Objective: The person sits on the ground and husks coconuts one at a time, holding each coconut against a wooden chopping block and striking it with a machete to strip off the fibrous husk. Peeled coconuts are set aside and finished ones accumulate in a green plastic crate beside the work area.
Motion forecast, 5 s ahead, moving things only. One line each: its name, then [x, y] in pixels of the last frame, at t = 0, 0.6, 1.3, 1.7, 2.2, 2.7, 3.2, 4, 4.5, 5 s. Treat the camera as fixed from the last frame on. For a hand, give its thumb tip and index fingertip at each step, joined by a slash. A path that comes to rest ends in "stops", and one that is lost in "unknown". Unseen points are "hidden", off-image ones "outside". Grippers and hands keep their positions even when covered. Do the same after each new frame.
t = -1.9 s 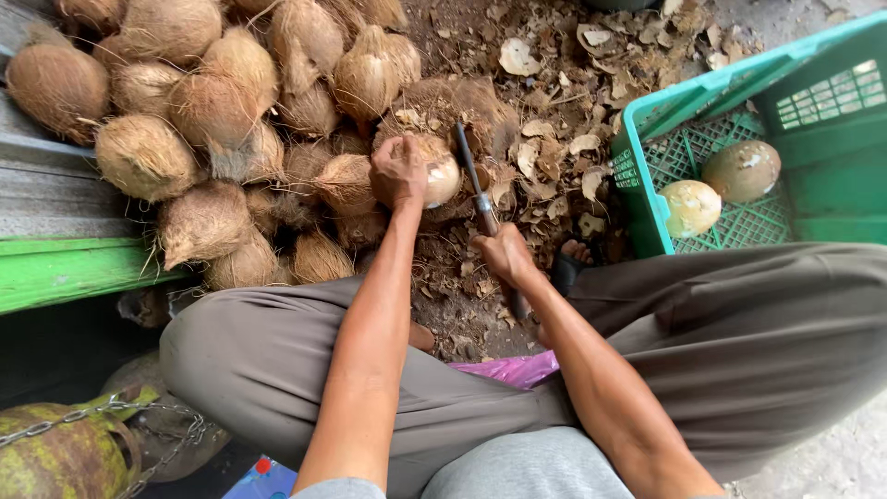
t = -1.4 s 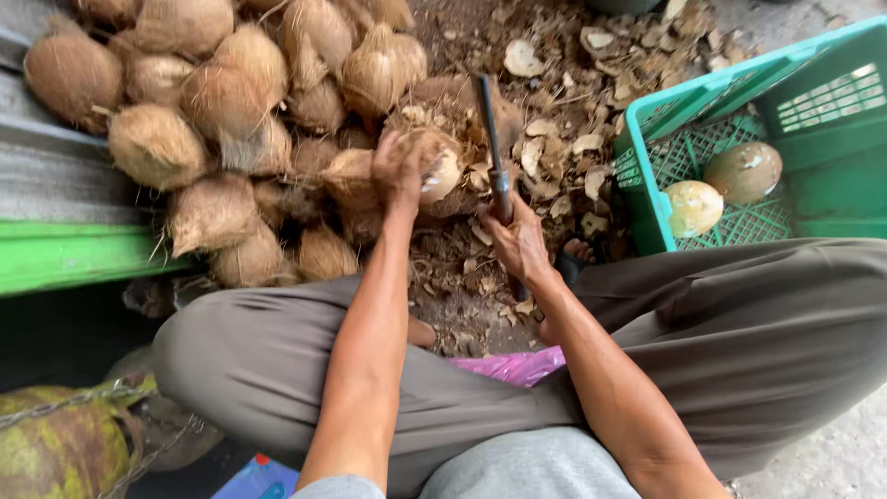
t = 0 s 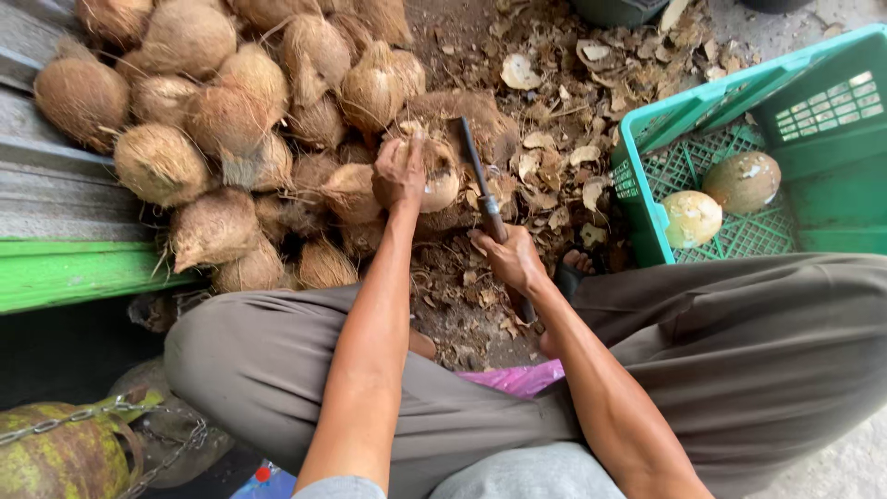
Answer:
machete with wooden handle: [489, 205] [523, 166] [489, 197] [476, 218] [506, 176] [536, 156] [481, 204] [477, 212] [487, 200] [491, 191]
left hand: [419, 131]/[407, 141] [411, 137]/[402, 146] [416, 133]/[402, 141] [412, 140]/[396, 144] [406, 134]/[404, 145] [407, 132]/[414, 151] [409, 125]/[410, 152] [410, 130]/[405, 144] [410, 140]/[394, 145] [412, 147]/[385, 141]
right hand: [475, 231]/[493, 249] [482, 208]/[491, 230] [471, 226]/[479, 244] [462, 240]/[476, 253] [487, 209]/[500, 224] [491, 198]/[500, 225] [475, 217]/[483, 236] [468, 223]/[485, 246] [469, 225]/[481, 241] [475, 221]/[486, 236]

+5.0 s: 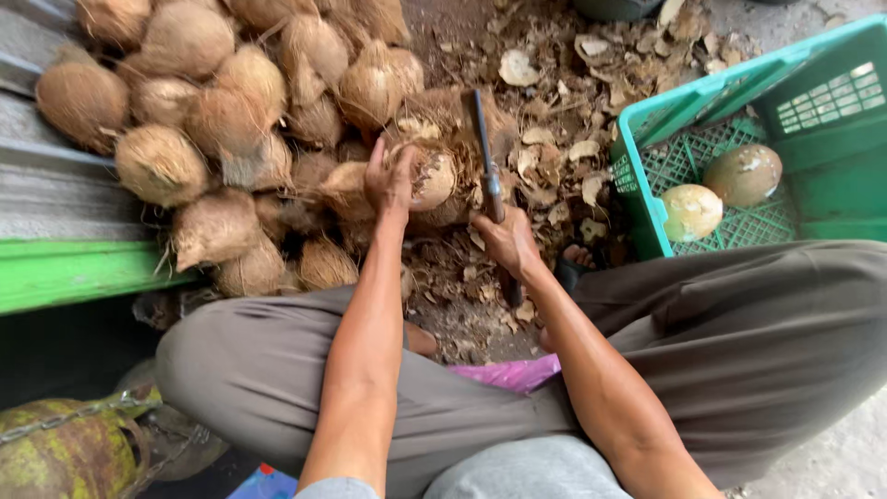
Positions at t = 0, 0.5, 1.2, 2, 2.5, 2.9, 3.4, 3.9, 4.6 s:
machete with wooden handle: [491, 186] [487, 180] [482, 196] [489, 185] [485, 206] [488, 195] [491, 195] [492, 184] [480, 206]
left hand: [411, 142]/[385, 136] [411, 137]/[393, 143] [410, 135]/[401, 142] [407, 133]/[398, 143] [407, 135]/[397, 141] [411, 142]/[405, 150] [412, 143]/[400, 146] [409, 145]/[399, 158] [415, 147]/[395, 153]

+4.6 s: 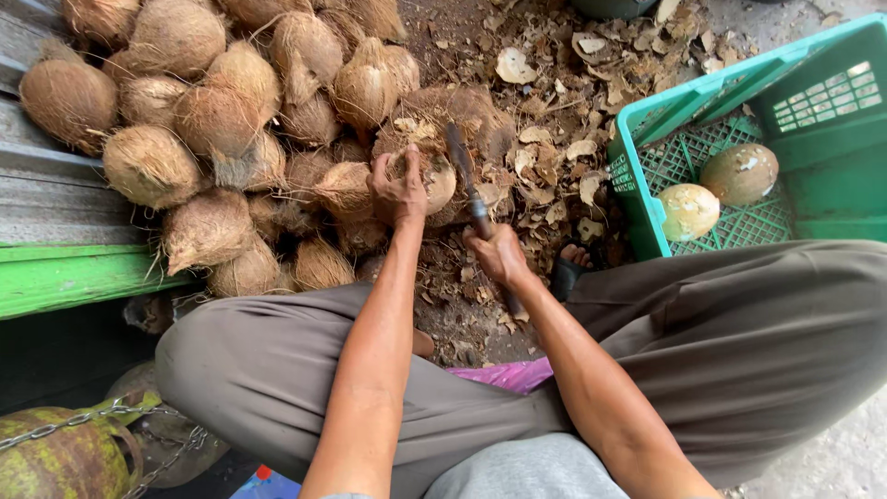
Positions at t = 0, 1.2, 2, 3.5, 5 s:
machete with wooden handle: [477, 208] [560, 166] [536, 152] [479, 188] [476, 188]
left hand: [411, 148]/[391, 154] [416, 162]/[390, 156] [413, 139]/[410, 149] [407, 133]/[406, 151] [390, 141]/[406, 162]
right hand: [470, 227]/[484, 241] [533, 190]/[535, 198] [497, 195]/[504, 214] [463, 213]/[478, 231] [465, 220]/[485, 240]

